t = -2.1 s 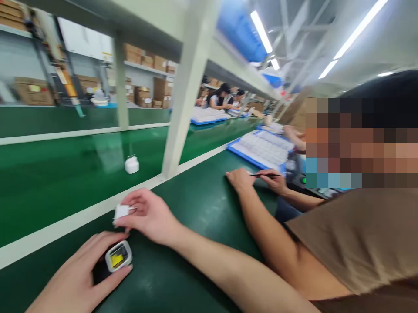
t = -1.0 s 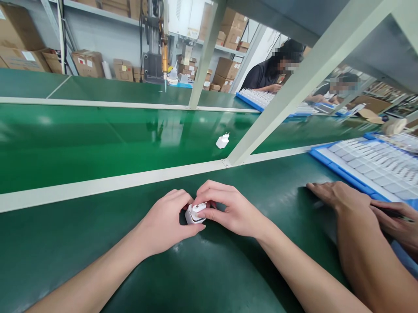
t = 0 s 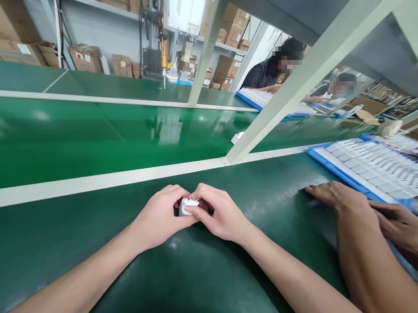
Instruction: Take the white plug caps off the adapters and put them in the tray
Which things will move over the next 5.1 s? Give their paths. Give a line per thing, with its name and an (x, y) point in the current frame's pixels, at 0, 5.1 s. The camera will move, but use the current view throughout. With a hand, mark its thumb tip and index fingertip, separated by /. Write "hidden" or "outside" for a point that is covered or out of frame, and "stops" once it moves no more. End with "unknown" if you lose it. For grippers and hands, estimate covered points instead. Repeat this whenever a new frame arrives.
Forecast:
white adapter body: (187, 210) (244, 133)
white plug cap: (191, 203) (249, 127)
right hand: (190, 205)/(195, 208) (213, 185)/(224, 187)

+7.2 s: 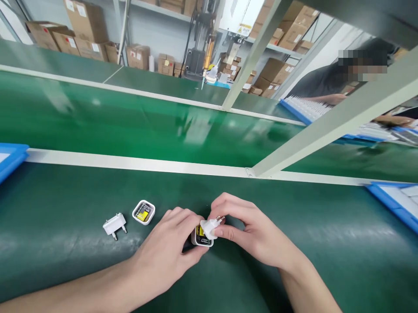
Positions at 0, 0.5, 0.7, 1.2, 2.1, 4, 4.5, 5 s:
white plug cap: (210, 227) (201, 226) (197, 229) (199, 230) (197, 232) hidden hidden hidden
left hand: (202, 243)/(204, 237) (197, 245)/(201, 215) (197, 247)/(203, 217) stops
right hand: (213, 226)/(211, 229) (200, 229)/(201, 230) (199, 230)/(197, 231) (201, 232)/(198, 233) (197, 232)/(202, 246) unknown

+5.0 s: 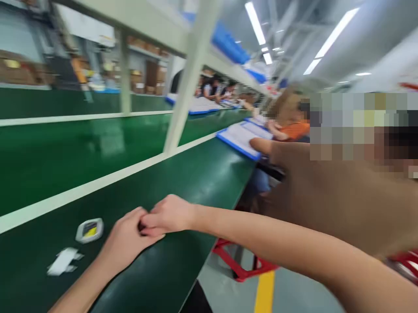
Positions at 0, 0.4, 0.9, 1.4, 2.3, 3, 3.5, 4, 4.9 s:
white adapter body: (89, 230) (89, 230) (84, 224) (116, 203) (128, 199) (133, 198) (133, 198) (133, 198) (11, 176)
white plug cap: hidden (154, 205) (128, 176) (130, 187) (130, 191) (134, 192) (134, 194) (134, 194) (10, 169)
white adapter body: hidden outside outside outside outside outside outside outside (138, 145)
left hand: (161, 223)/(152, 223) (148, 224)/(136, 220) (89, 225)/(80, 212) (125, 207)/(116, 206) (136, 204)/(120, 201) (134, 202)/(123, 200) (134, 201)/(123, 200) (133, 200)/(122, 200) (41, 179)/(20, 182)
right hand: (137, 239)/(144, 230) (137, 206)/(156, 208) (119, 168)/(132, 177) (121, 184)/(130, 188) (120, 191)/(128, 193) (124, 192)/(125, 196) (123, 194)/(124, 197) (122, 194)/(125, 199) (124, 150)/(125, 140)

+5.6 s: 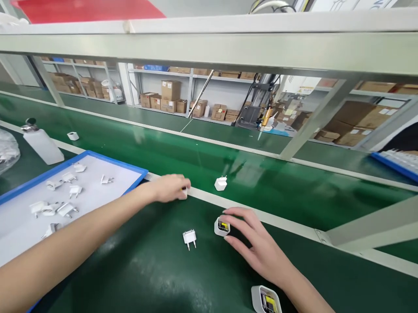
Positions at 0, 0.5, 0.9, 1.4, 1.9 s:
white plug cap: (189, 237) (195, 252) (237, 238) (250, 228) (245, 227)
white adapter body: (222, 226) (224, 228) (224, 228) (230, 227) (236, 241)
white adapter body: (185, 190) hidden hidden hidden (184, 221)
left hand: (184, 195)/(188, 191) (193, 264)/(194, 246) (241, 236)/(236, 237) (253, 233)/(255, 217) (241, 255)/(241, 238)
right hand: (227, 237)/(218, 221) (248, 221)/(242, 218) (240, 242)/(238, 221) (248, 229)/(242, 217) (241, 223)/(241, 228)

